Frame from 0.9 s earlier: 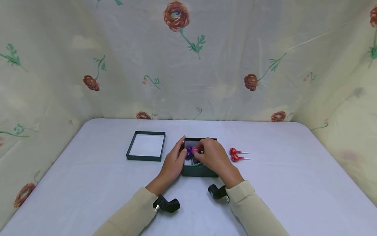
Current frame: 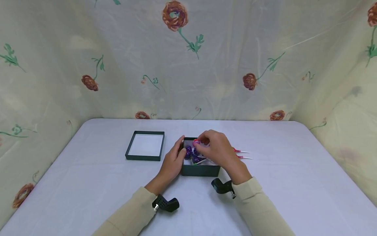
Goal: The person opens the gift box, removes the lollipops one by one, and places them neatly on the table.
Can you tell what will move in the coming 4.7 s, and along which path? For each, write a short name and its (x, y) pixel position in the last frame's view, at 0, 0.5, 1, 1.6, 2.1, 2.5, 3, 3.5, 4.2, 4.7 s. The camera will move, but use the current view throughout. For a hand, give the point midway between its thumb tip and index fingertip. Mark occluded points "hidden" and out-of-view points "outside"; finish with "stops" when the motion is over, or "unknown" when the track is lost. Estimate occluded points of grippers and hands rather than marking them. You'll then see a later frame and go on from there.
pink lollipop: (197, 142) (204, 140) (210, 137) (219, 135) (226, 136) (229, 137) (233, 140) (233, 142) (233, 143) (231, 145)
right hand: (200, 142) (206, 140) (213, 137) (222, 134) (227, 135) (229, 137) (233, 140) stops

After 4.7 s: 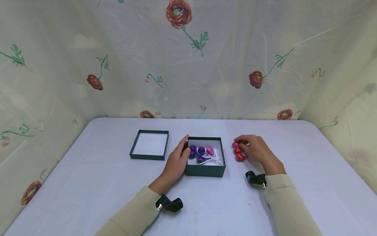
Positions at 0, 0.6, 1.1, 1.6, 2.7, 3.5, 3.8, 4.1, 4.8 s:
right hand: (238, 142) (239, 138) (236, 134) (228, 136) (216, 144) (214, 146) (214, 146) (214, 148) (212, 151)

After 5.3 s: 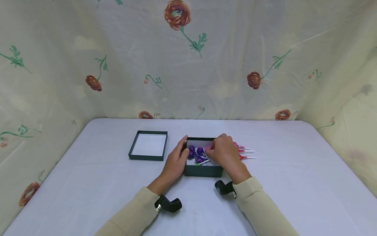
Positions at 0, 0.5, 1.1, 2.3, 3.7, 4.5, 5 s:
pink lollipop: (207, 149) (208, 142) (209, 138) (227, 141) (239, 156) (240, 160) (240, 162)
right hand: (212, 149) (211, 142) (210, 137) (227, 140) (238, 154) (241, 158) (240, 160)

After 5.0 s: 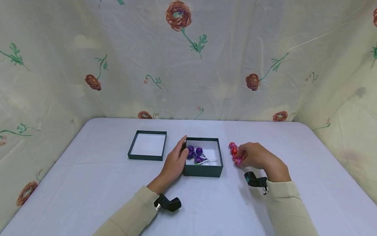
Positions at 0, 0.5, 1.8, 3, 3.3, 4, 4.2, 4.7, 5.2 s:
right hand: (239, 160) (238, 161) (229, 154) (202, 153) (197, 157) (195, 160) stops

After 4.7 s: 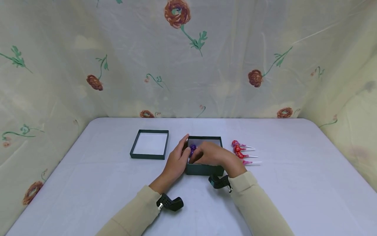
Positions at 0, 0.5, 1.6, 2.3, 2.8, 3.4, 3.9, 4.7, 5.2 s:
green lollipop: hidden hidden (192, 162) (192, 160) (196, 155) (202, 151) (209, 150) (221, 149) (227, 149)
right hand: (196, 161) (196, 159) (196, 158) (197, 156) (200, 152) (205, 147) (211, 146) (221, 146) (227, 146)

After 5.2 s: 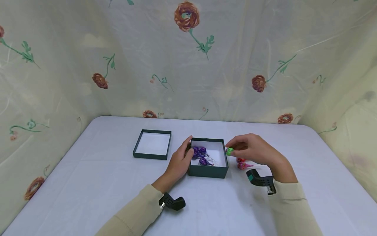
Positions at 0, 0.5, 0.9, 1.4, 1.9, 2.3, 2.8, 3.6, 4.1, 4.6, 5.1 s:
green lollipop: (230, 151) (235, 151) (235, 155) (240, 160) (246, 162) (248, 163) (249, 165) (245, 170) stops
right hand: (230, 148) (235, 149) (235, 153) (238, 158) (244, 160) (245, 160) (247, 162) (243, 167) stops

